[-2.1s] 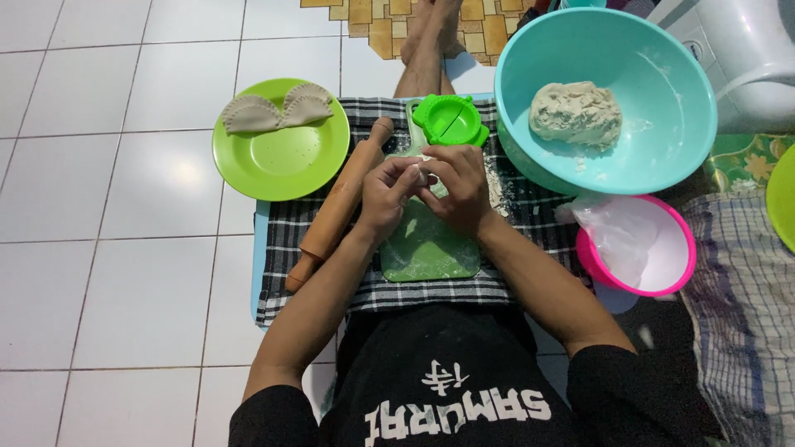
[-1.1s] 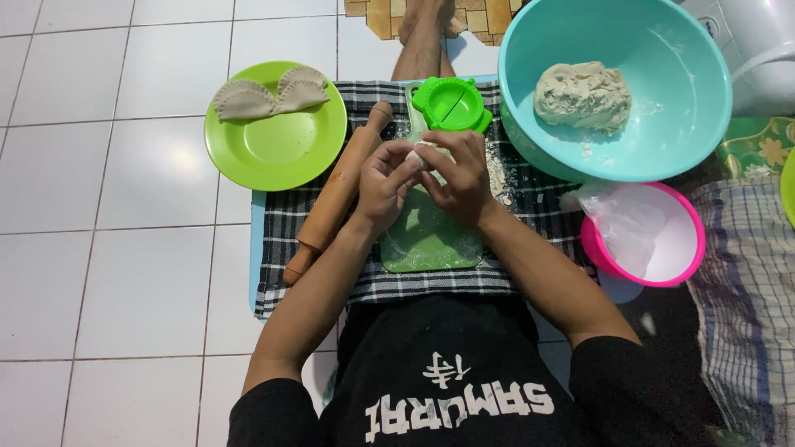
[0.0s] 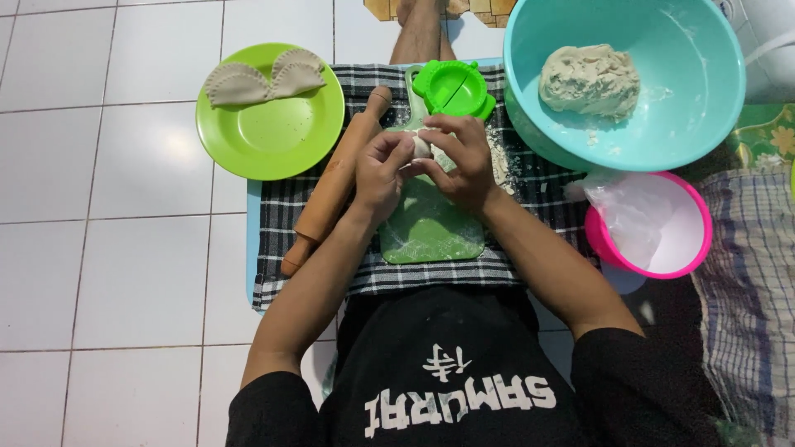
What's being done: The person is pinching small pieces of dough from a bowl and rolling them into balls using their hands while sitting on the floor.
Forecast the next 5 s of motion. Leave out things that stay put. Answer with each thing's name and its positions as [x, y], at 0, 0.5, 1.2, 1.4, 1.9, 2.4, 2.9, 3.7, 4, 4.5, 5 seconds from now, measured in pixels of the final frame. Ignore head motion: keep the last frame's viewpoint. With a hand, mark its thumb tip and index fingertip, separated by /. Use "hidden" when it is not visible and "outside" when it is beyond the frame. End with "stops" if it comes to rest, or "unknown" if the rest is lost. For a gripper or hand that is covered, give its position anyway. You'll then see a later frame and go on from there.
small piece of white dough: [420, 147] [415, 152] [425, 134] [427, 138] [426, 136] [426, 138] [431, 154] [433, 164] [430, 159] [429, 153] [434, 146]
left hand: [410, 138]/[413, 137] [426, 150]/[425, 147] [419, 139]/[418, 127] [423, 141]/[425, 136] [424, 144]/[423, 134] [419, 138]/[420, 145] [430, 149]/[432, 165] [423, 149]/[423, 186] [441, 168]/[422, 192] [437, 161]/[425, 176] [432, 146]/[425, 166]
right hand: [411, 157]/[420, 132] [406, 160]/[413, 139] [424, 145]/[421, 131] [423, 150]/[426, 140] [425, 142]/[422, 135] [421, 153]/[427, 157] [441, 139]/[447, 173] [434, 154]/[448, 186] [438, 145]/[438, 165] [429, 147]/[426, 140] [436, 137]/[439, 153]

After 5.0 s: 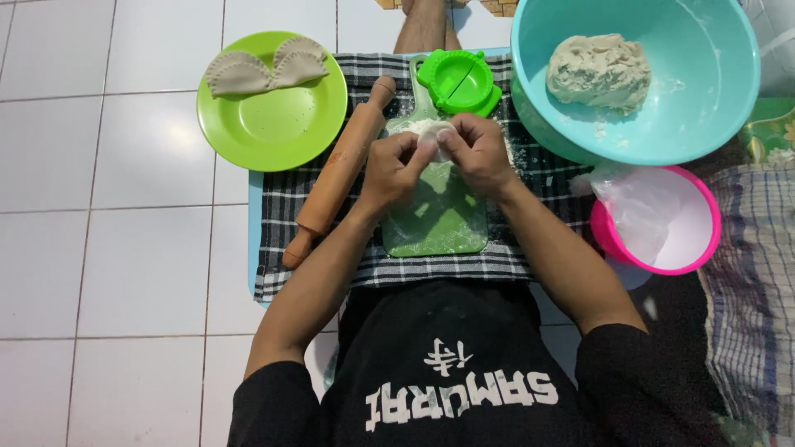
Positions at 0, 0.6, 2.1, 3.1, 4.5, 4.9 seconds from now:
left hand: [434, 141]/[427, 160] [439, 146]/[435, 163] [434, 141]/[424, 120] [438, 148]/[432, 121] [408, 127]/[432, 128] [421, 136]/[425, 129]
right hand: [439, 131]/[441, 147] [446, 125]/[453, 158] [443, 129]/[439, 117] [427, 144]/[426, 130] [414, 158]/[421, 126] [418, 156]/[423, 124]

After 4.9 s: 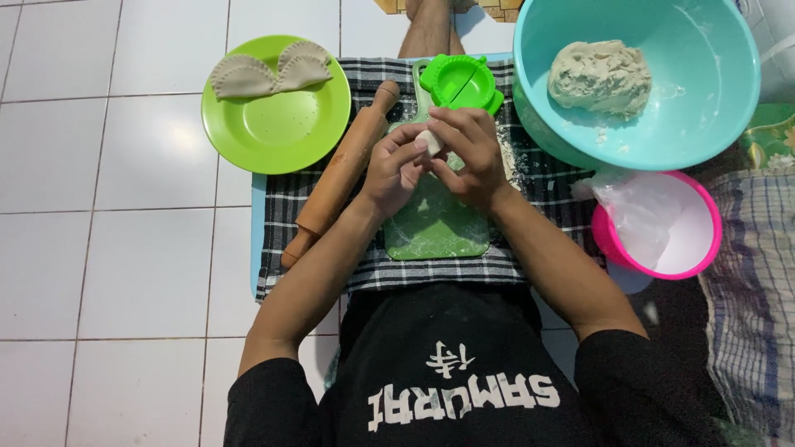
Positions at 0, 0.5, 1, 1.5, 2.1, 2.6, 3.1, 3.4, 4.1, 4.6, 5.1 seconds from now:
small piece of white dough: [430, 142] [424, 146] [433, 151] [432, 135] [439, 140] [447, 132] [441, 134] [439, 138] [439, 141] [438, 136] [440, 156]
left hand: [424, 138]/[428, 130] [444, 151]/[437, 138] [429, 136]/[434, 148] [429, 135]/[427, 119] [430, 138]/[431, 143] [416, 132]/[412, 126] [429, 132]/[423, 132] [439, 150]/[437, 147] [434, 141]/[434, 133] [430, 137]/[428, 130] [429, 144]/[433, 142]
right hand: [422, 158]/[427, 126] [421, 150]/[420, 130] [413, 162]/[425, 123] [433, 142]/[431, 131] [440, 138]/[440, 128] [451, 125]/[454, 113] [442, 133]/[449, 121] [437, 142]/[448, 129] [442, 136]/[443, 121] [435, 146]/[440, 118] [442, 148]/[441, 144]

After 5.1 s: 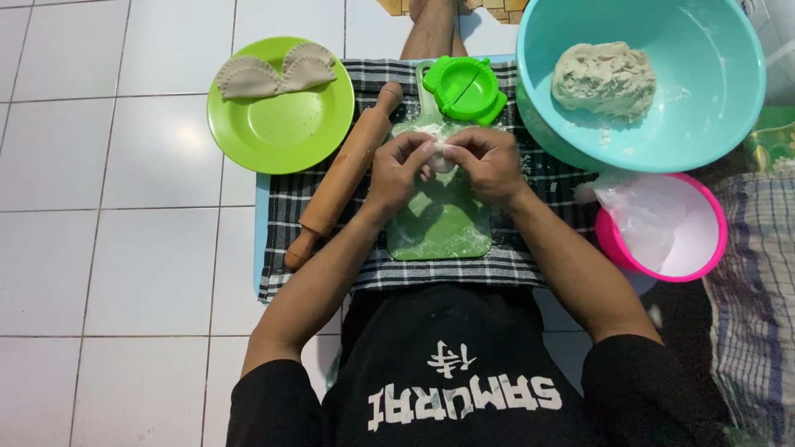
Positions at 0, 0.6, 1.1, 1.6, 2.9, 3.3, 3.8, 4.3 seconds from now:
right hand: [443, 148]/[442, 144] [437, 149]/[439, 143] [447, 147]/[445, 147] [438, 157]/[441, 160] [451, 156]/[443, 122] [447, 153]/[446, 140] [438, 154]/[440, 141] [448, 142]/[442, 135]

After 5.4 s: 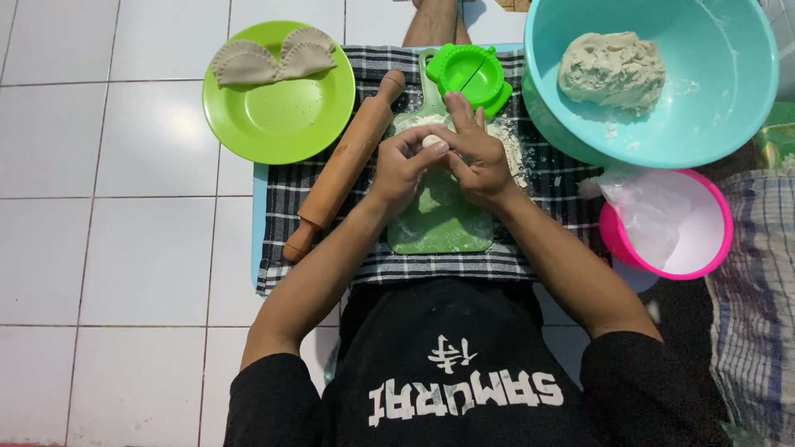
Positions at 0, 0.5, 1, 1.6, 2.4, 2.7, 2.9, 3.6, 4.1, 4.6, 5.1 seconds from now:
left hand: [445, 143]/[445, 132] [449, 145]/[447, 138] [437, 132]/[450, 134] [437, 140]/[438, 130] [449, 143]/[443, 145] [435, 130]/[440, 128] [436, 130]/[437, 125] [453, 145]/[451, 139] [438, 135]/[447, 138] [443, 140]/[434, 112] [449, 138]/[445, 132]
right hand: [437, 148]/[429, 127] [425, 166]/[432, 135] [427, 169]/[437, 136] [435, 153]/[441, 122] [432, 153]/[434, 131] [437, 152]/[444, 114] [434, 151]/[447, 115] [433, 157]/[433, 135] [424, 170]/[432, 132] [448, 142]/[447, 127] [454, 136]/[447, 128]

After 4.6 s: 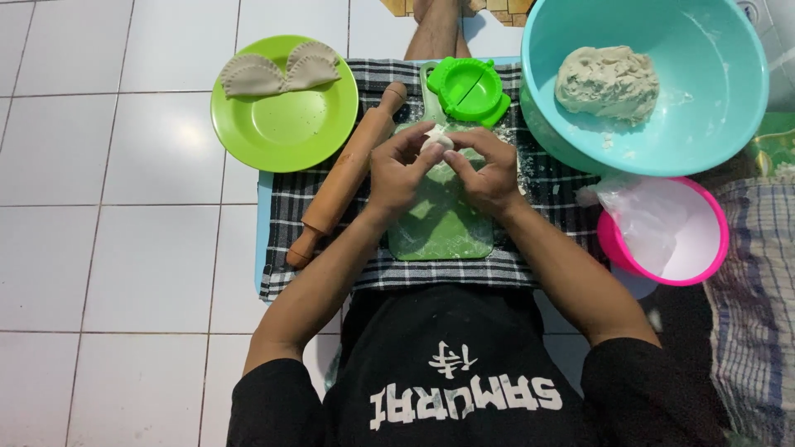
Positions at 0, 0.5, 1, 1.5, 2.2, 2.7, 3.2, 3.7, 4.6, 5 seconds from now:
left hand: [441, 149]/[432, 123] [447, 147]/[443, 142] [445, 153]/[440, 150] [444, 144]/[443, 156] [438, 148]/[440, 150] [434, 144]/[436, 151] [441, 148]/[440, 139] [436, 149]/[436, 152] [428, 139]/[432, 145] [443, 150]/[437, 139]

